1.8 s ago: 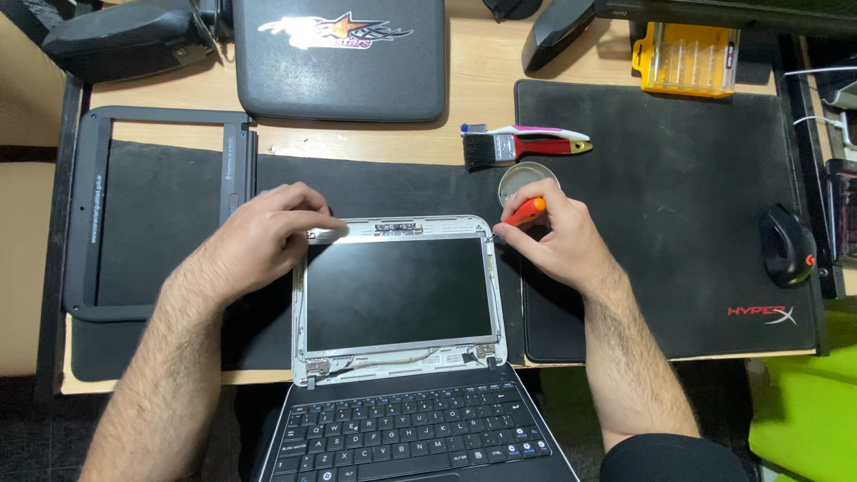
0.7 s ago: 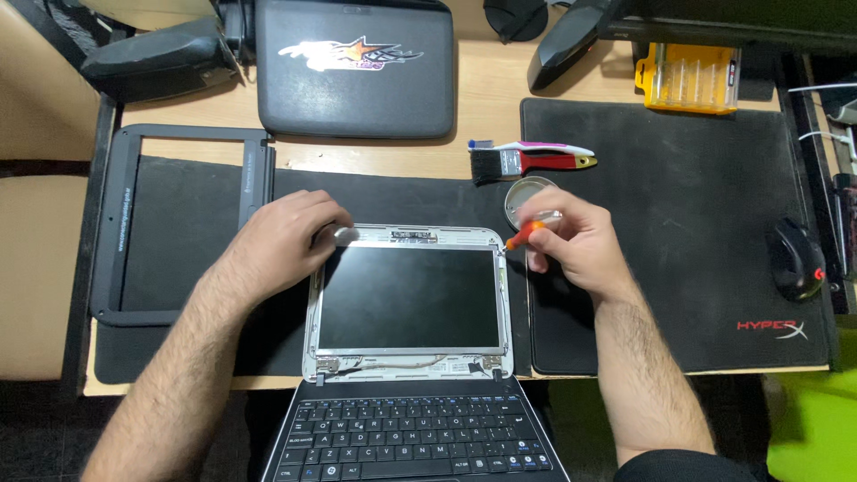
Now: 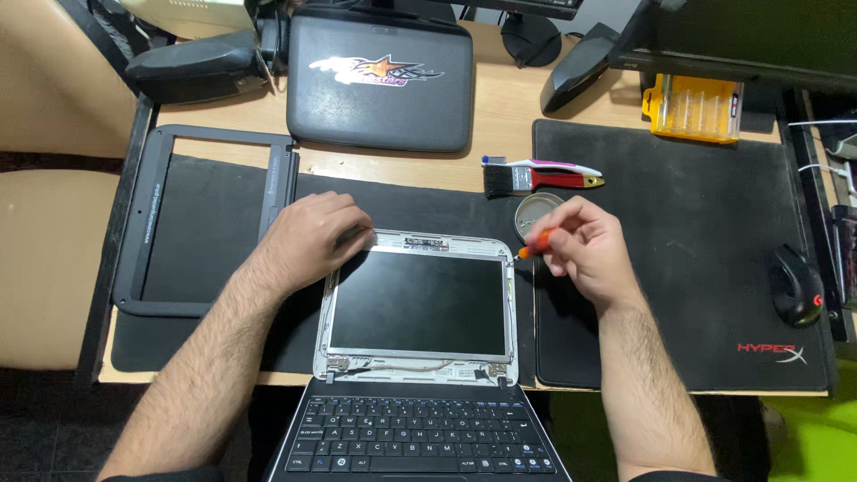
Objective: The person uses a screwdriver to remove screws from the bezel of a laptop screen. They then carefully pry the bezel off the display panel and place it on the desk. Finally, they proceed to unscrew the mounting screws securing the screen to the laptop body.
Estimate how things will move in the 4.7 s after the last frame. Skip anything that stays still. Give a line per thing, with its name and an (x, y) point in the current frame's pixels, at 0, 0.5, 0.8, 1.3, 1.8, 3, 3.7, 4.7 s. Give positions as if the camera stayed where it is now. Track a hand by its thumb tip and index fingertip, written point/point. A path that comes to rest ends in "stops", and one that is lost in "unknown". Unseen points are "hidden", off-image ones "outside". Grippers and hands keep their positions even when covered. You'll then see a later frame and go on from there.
orange and red screwdriver: (534, 245) (536, 241) (536, 241) (538, 246) (533, 234) (607, 194) (601, 197) (554, 323)
right hand: (549, 230)/(551, 224) (552, 226)/(530, 219) (550, 226)/(535, 226) (544, 248)/(540, 222) (555, 212)/(525, 214) (580, 197)/(589, 196) (573, 196)/(582, 194) (528, 335)/(578, 289)

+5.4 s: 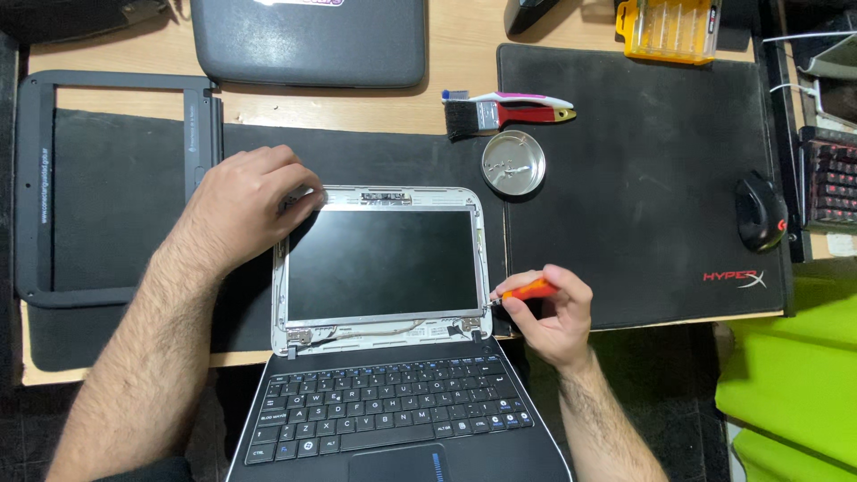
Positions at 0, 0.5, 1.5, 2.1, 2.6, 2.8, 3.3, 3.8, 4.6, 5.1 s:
orange and red screwdriver: (526, 291) (513, 308) (521, 303) (519, 304) (516, 304) (515, 312) (522, 303) (517, 298) (569, 176) (581, 145)
right hand: (502, 301)/(544, 265) (525, 329)/(517, 309) (546, 296)/(514, 291) (536, 306)/(513, 298) (541, 295)/(507, 293) (537, 322)/(532, 304) (542, 302)/(527, 290) (542, 295)/(510, 279) (530, 180)/(539, 168) (554, 140)/(560, 140)

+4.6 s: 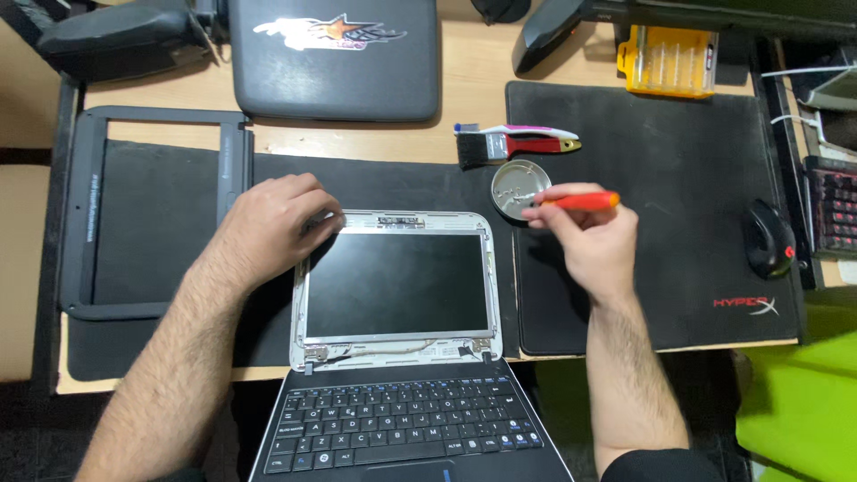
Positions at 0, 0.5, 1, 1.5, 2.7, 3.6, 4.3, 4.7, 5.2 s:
orange and red screwdriver: (576, 202) (587, 173) (582, 174) (442, 258) (295, 325) (266, 333) (275, 334) (277, 330) (268, 337)
left hand: (334, 222)/(330, 213) (334, 224)/(331, 213) (333, 222)/(330, 212) (330, 211)/(318, 209) (316, 213)/(314, 219) stops
right hand: (539, 206)/(547, 194) (561, 169)/(567, 169) (557, 173)/(558, 177) (418, 279)/(417, 263) (288, 343)/(281, 327) (255, 346)/(227, 345) (262, 355)/(257, 336) (262, 348)/(255, 343) (264, 326)/(246, 346)

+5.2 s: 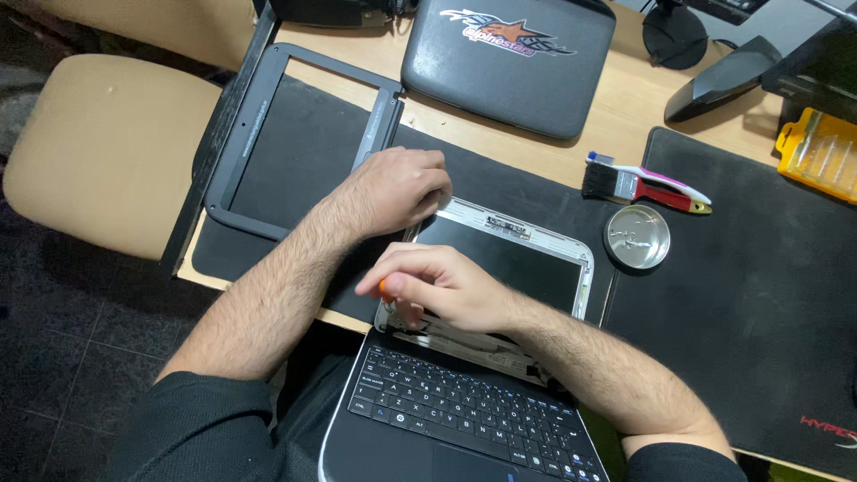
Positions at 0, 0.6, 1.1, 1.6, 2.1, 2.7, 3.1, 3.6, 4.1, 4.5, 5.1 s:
right hand: (386, 277)/(363, 289) (378, 295)/(366, 288) (387, 276)/(355, 284) (396, 265)/(359, 277) (382, 290)/(363, 277) (385, 280)/(372, 293) (388, 284)/(373, 298) (388, 283)/(371, 308) (386, 303)/(370, 284) (381, 315)/(376, 283) (384, 297)/(363, 302)

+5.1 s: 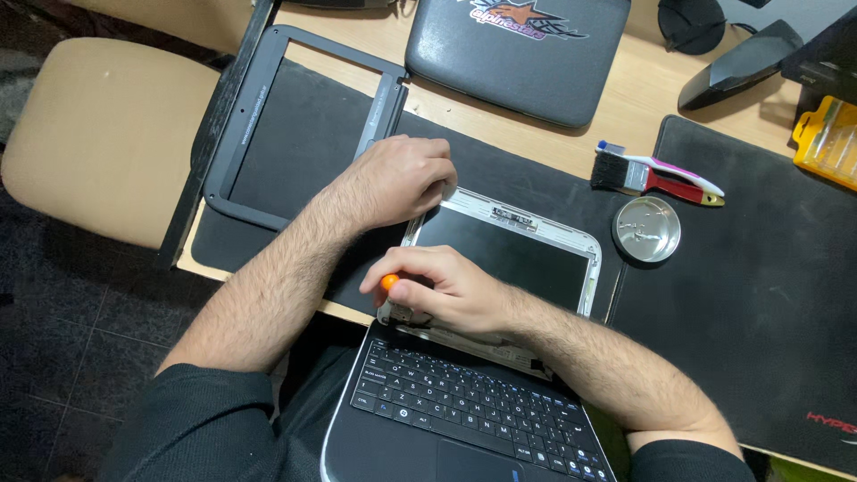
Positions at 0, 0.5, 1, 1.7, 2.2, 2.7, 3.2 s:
orange and red screwdriver: (390, 284) (414, 277) (691, 231) (739, 226) (757, 233) (636, 253) (613, 251)
left hand: (438, 184)/(439, 187) (439, 182)/(439, 186) (441, 185)/(445, 184) (436, 177)/(440, 179) (435, 180)/(441, 181) (437, 200)/(438, 205) (449, 197)/(447, 205)
right hand: (387, 290)/(366, 295) (419, 263)/(389, 270) (638, 238)/(657, 228) (689, 214)/(710, 216) (729, 212)/(723, 218) (615, 239)/(599, 247) (592, 241)/(589, 252)

